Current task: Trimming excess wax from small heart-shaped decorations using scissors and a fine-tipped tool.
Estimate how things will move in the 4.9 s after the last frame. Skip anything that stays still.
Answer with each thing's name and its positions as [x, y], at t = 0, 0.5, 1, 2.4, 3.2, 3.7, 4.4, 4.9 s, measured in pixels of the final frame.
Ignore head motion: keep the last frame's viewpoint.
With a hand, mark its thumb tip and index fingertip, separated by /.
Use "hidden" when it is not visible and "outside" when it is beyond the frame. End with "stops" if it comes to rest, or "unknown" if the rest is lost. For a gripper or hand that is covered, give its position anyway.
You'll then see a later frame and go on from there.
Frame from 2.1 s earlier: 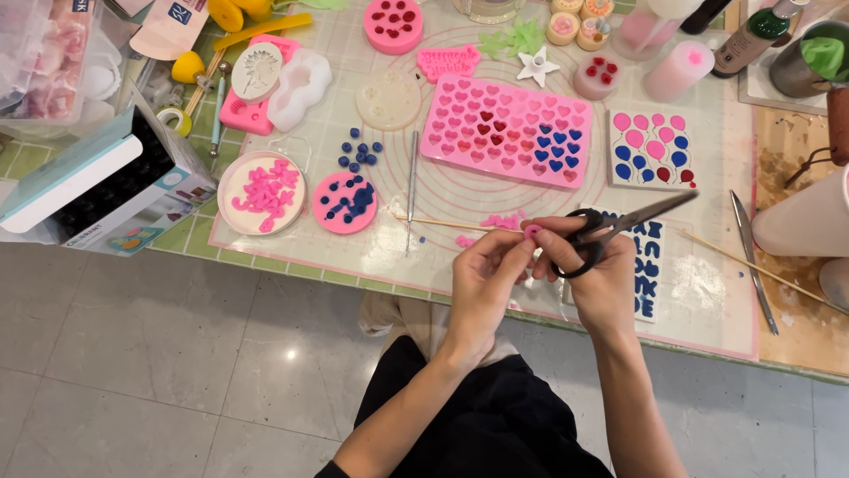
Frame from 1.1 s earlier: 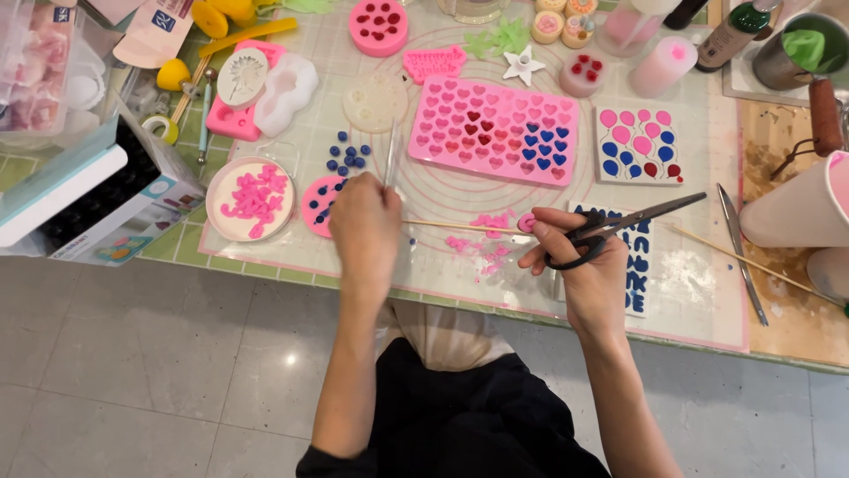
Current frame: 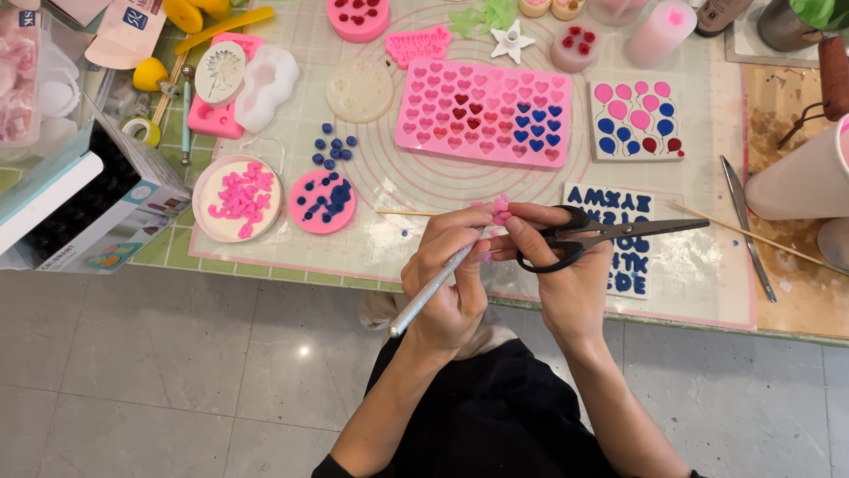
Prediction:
black-handled scissors: [600, 234] [591, 225] [596, 241] [593, 241] [597, 251] [597, 242] stops
silver fine-tipped tool: [435, 284] [447, 296] [430, 286] [463, 286] [463, 300] [465, 295] [454, 288] [444, 295]
left hand: [485, 239]/[469, 230] [490, 242]/[477, 233] [489, 243]/[473, 236] [508, 240]/[492, 232] [511, 242]/[501, 232] [511, 238]/[502, 228] [505, 237]/[499, 226] [503, 237]/[492, 231]

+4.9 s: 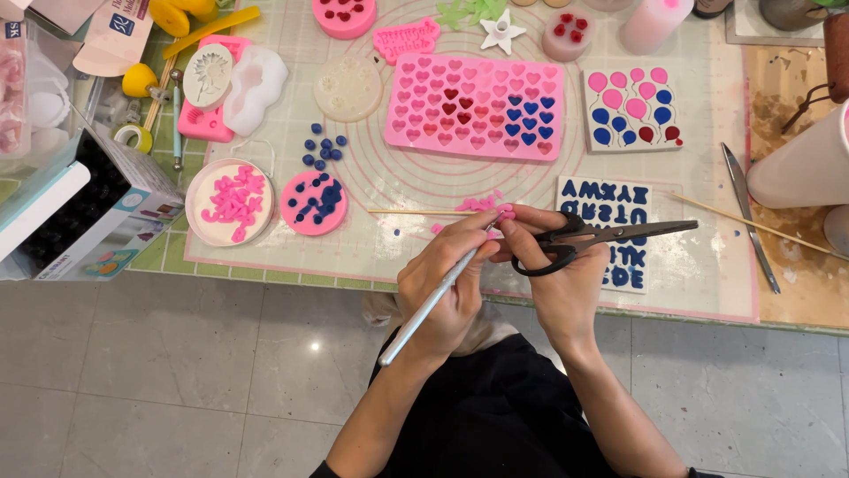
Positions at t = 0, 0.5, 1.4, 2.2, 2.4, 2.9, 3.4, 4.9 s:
black-handled scissors: [592, 236] [591, 239] [581, 251] [584, 240] [587, 244] [584, 242] [582, 238] [564, 255]
silver fine-tipped tool: [432, 300] [450, 303] [443, 284] [441, 296] [444, 296] [461, 284] [453, 272] [461, 276]

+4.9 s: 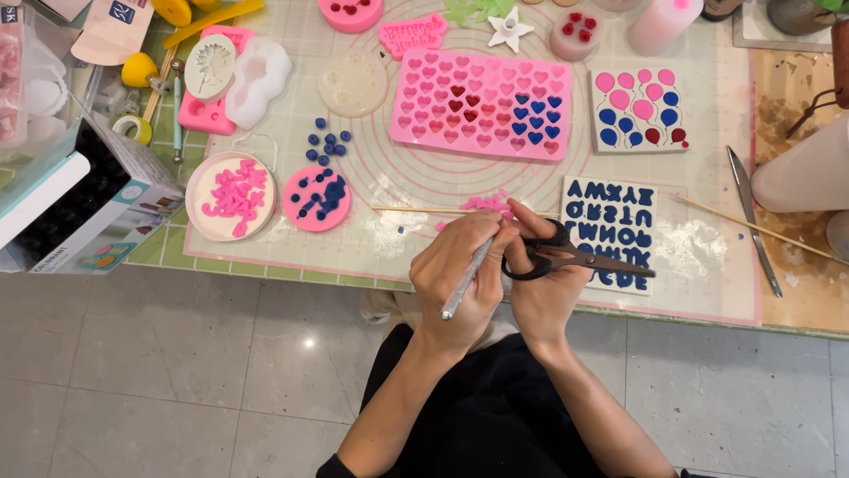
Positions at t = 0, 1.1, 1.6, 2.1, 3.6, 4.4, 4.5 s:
black-handled scissors: [570, 256] [581, 231] [580, 231] [579, 238] stops
silver fine-tipped tool: [468, 276] [457, 265] [437, 243] [442, 258] [456, 274] stops
left hand: [511, 226]/[495, 223] [506, 220]/[492, 213] [499, 217]/[491, 209] [496, 218]/[490, 208] [508, 223]/[496, 219] stops
right hand: [506, 232]/[516, 206] [520, 216]/[513, 205] [516, 215]/[510, 203] [511, 222]/[513, 203] stops

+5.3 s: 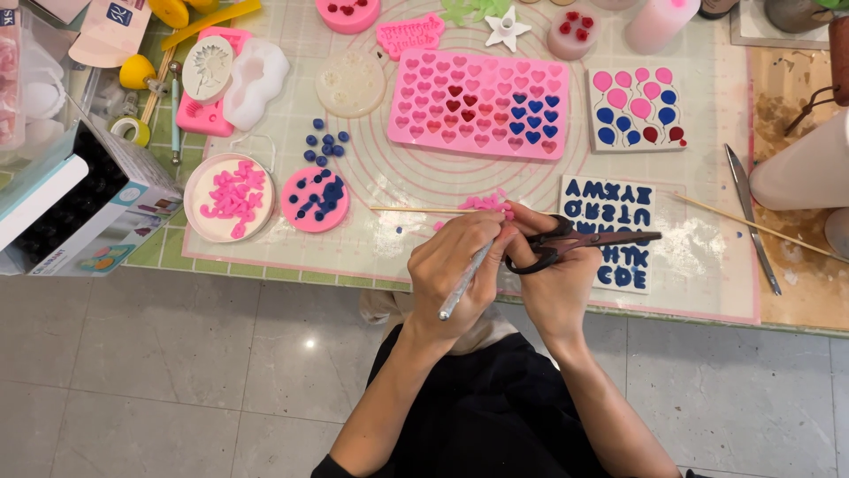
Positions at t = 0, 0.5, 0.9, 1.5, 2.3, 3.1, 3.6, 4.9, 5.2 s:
black-handled scissors: [573, 242] [577, 238] [573, 238] [580, 236] [591, 223] [565, 231] [577, 218] [543, 212] [568, 217]
silver fine-tipped tool: [467, 278] [456, 279] [463, 282] [432, 255] [376, 172] [380, 181] [380, 181] [380, 181] [386, 178]
small pink wax piece: [508, 214] [508, 215] [507, 215] [507, 214] [509, 211] [488, 218] [488, 216] [463, 231] [478, 222]
left hand: [510, 226]/[497, 227] [505, 226]/[495, 225] [508, 228]/[495, 227] [491, 222]/[490, 213] [404, 209]/[370, 172] [474, 220]/[480, 214] [480, 212]/[480, 212] [457, 238]/[453, 238] [391, 186]/[374, 188]
right hand: [508, 230]/[513, 208] [506, 227]/[509, 209] [505, 226]/[508, 210] [512, 222]/[509, 210] [522, 218]/[514, 206] [488, 230]/[487, 222] [500, 217]/[489, 210] [479, 228]/[466, 227] [494, 216]/[485, 213]

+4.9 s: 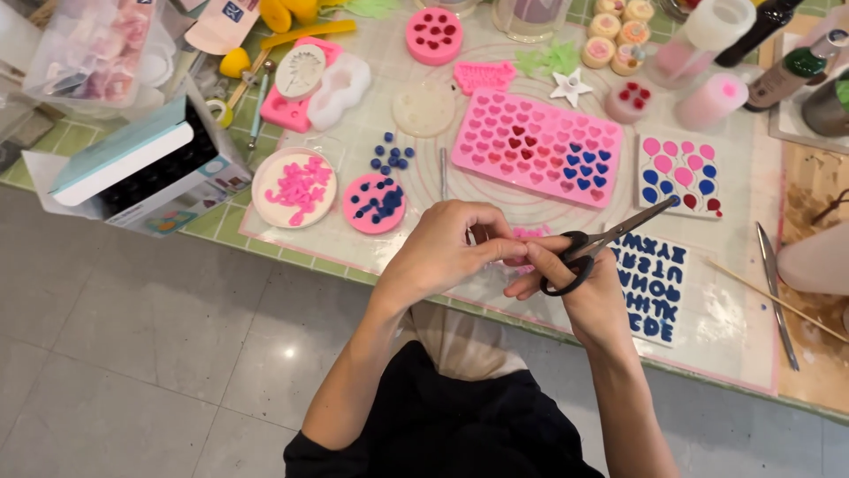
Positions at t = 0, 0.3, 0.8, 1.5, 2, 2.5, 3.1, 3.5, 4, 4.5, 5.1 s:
black-handled scissors: [597, 243] [621, 250] [629, 254] [631, 256] [628, 257] [622, 257] [617, 259] [615, 260] [613, 255] [605, 263] [587, 263]
silver fine-tipped tool: [443, 190] [448, 189] [450, 168] [508, 251] [530, 265] [575, 277] [585, 272] [595, 277] [530, 266] [457, 200] [428, 208]
small pink wax piece: [520, 247] [535, 242] [543, 240] [548, 235] [548, 234] hidden hidden hidden [539, 238] [531, 243] [520, 234]
left hand: [518, 251]/[510, 251] [450, 197]/[434, 196] [460, 185]/[453, 165] [533, 245]/[522, 229] [545, 250]/[539, 235] [562, 252]/[570, 238] [568, 257]/[567, 244] [569, 259]/[567, 247] [533, 261]/[537, 245] [450, 218]/[439, 198] [513, 243]/[521, 230]
right hand: [535, 247]/[519, 245] [553, 238]/[541, 235] [562, 237]/[552, 231] [562, 237]/[554, 229] [559, 240]/[556, 231] [556, 238]/[554, 231] [553, 240]/[551, 233] [554, 239]/[551, 232] [553, 236]/[546, 231] [545, 244]/[541, 234] [535, 241]/[533, 230]

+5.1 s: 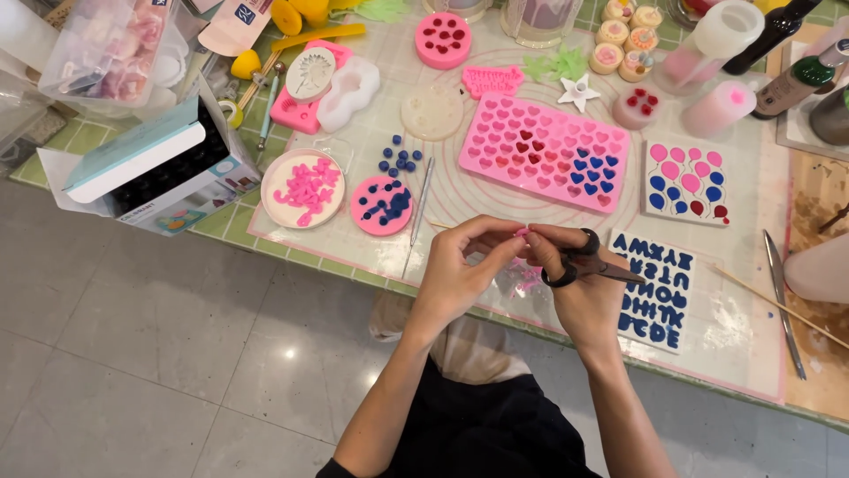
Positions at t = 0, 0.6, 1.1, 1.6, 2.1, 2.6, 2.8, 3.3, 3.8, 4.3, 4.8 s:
black-handled scissors: [588, 264] [572, 254] [630, 239] [683, 249] [629, 257] [619, 241] [614, 236] [536, 295] stops
small pink wax piece: [521, 234] [445, 212] hidden hidden hidden hidden hidden hidden hidden hidden hidden
small pink wax piece: hidden hidden [538, 240] [550, 243] [533, 222] [551, 242] [542, 247] stops
left hand: [514, 243]/[522, 230] [435, 216]/[438, 211] [448, 209]/[448, 201] [529, 251]/[546, 243] [533, 225]/[543, 207] [542, 243]/[546, 223] [537, 253]/[549, 230] [529, 239]/[530, 229] stops
right hand: [536, 241]/[534, 230] [542, 259]/[543, 244] [618, 264]/[623, 256] [653, 271]/[636, 266] [594, 276]/[588, 281] [562, 254]/[571, 246] [560, 253]/[567, 247] [505, 315]/[516, 319] [507, 311]/[518, 323] [516, 313]/[526, 328] [517, 311]/[529, 327]

